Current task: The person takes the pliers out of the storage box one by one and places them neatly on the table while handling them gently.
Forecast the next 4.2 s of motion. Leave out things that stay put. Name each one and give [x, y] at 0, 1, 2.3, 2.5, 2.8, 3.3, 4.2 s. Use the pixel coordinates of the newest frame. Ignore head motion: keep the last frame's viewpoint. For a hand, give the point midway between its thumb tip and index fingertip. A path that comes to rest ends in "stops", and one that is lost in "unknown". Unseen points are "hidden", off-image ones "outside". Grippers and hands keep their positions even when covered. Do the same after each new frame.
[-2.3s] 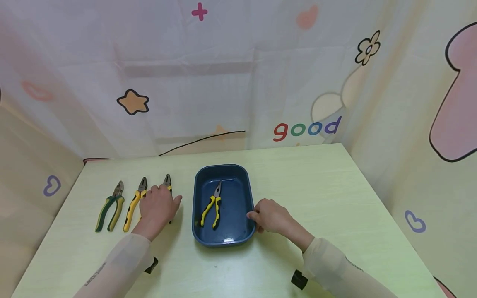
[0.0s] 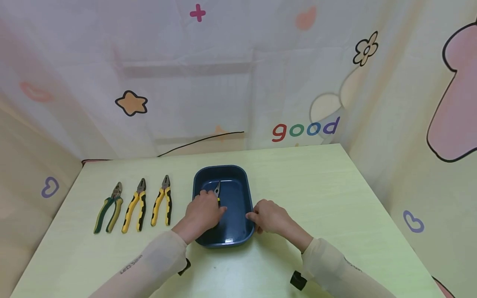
yellow and black needle-nose pliers: [215, 201] [213, 203] [215, 207] [215, 205] [215, 205] [213, 202] [202, 188]
left hand: [222, 199] [222, 210] [227, 202] [225, 196] [223, 194] [220, 193] [207, 183]

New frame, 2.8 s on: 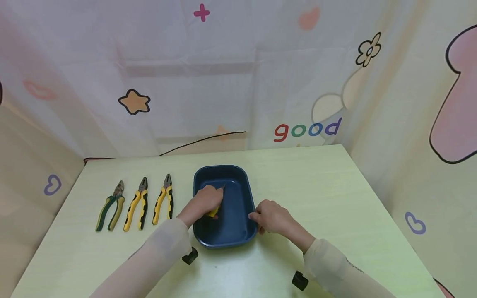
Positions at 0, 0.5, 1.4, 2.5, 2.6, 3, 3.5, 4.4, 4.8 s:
yellow and black needle-nose pliers: [217, 204] [215, 201] [204, 187] [174, 177] [173, 177] [171, 181] [175, 189] [181, 196] [181, 196]
left hand: [225, 194] [222, 192] [209, 182] [183, 173] [184, 173] [182, 175] [187, 189] [192, 194] [193, 195]

